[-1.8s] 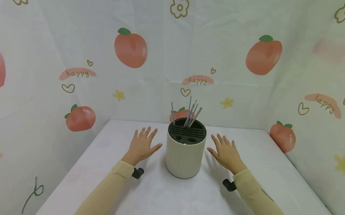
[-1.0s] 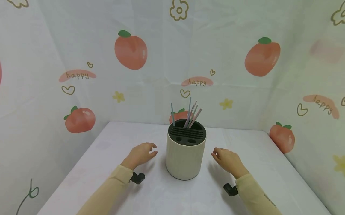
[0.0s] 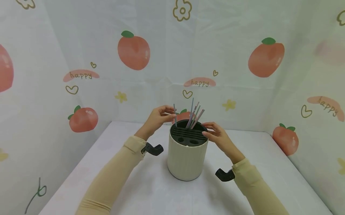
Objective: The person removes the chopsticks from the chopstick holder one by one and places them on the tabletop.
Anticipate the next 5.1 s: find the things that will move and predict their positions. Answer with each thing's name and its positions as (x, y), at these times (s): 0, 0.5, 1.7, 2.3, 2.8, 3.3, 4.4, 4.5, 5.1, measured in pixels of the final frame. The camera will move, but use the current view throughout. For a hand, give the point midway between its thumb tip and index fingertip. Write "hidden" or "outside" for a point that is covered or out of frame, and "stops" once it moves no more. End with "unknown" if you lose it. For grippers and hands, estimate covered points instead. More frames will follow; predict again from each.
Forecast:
light blue chopstick: (176, 116) (175, 116) (171, 100) (151, 128) (155, 162) (155, 166) (156, 168) stops
left hand: (174, 114) (174, 118) (167, 89) (148, 106) (156, 142) (156, 149) (157, 152) (156, 152) (162, 113)

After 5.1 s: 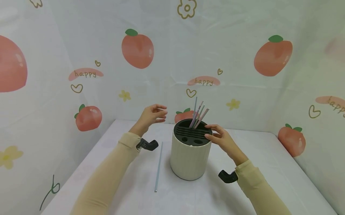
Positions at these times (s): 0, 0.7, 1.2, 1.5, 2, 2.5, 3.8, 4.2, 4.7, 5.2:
purple chopstick: (195, 118) (195, 118) (195, 117) (183, 98) (150, 123) (146, 163) (147, 168) stops
left hand: (165, 112) (194, 118) (193, 119) (179, 86) (147, 101) (148, 143) (150, 151) (150, 146) (170, 106) (197, 111)

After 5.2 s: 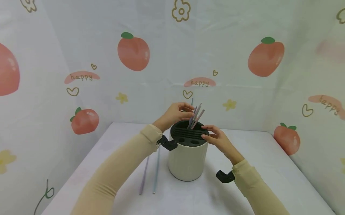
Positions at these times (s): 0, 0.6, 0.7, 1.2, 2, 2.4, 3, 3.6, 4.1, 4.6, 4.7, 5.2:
purple chopstick: (193, 118) (192, 116) (190, 114) (159, 87) (140, 163) (140, 168) stops
left hand: (193, 112) (191, 115) (190, 109) (149, 67) (142, 142) (142, 150) (143, 153) (143, 153) (143, 148) (160, 108) (167, 102) (193, 110)

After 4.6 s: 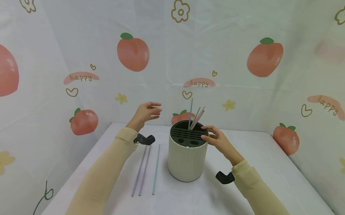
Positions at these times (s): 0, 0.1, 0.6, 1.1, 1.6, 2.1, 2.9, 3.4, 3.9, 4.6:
pale green chopstick: (196, 117) (196, 117) (196, 117) (196, 117) (190, 110) (153, 88) (131, 162) (132, 169) stops
left hand: (159, 108) (167, 102) (193, 111) (196, 118) (190, 105) (144, 71) (133, 143) (136, 153) stops

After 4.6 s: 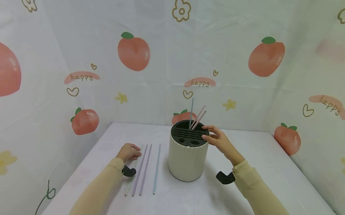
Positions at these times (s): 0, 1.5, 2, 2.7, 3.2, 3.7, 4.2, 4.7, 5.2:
pale green chopstick: hidden hidden hidden (196, 117) (182, 103) (144, 102) (128, 157) (128, 170) (129, 171)
left hand: (138, 154) (199, 116) (200, 120) (197, 119) (182, 91) (140, 80) (133, 135) (133, 151) (134, 154)

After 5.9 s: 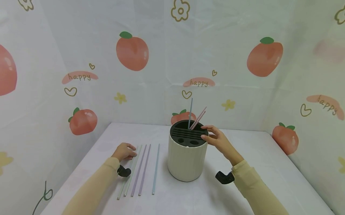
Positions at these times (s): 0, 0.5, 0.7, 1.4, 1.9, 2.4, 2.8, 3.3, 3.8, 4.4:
light blue chopstick: (191, 113) (191, 113) (191, 113) (191, 113) (191, 112) (170, 87) (144, 113) (146, 161) (150, 169) (150, 170)
left hand: (133, 154) (135, 146) (144, 124) (188, 104) (191, 111) (162, 72) (138, 94) (147, 141) (152, 151) (152, 154)

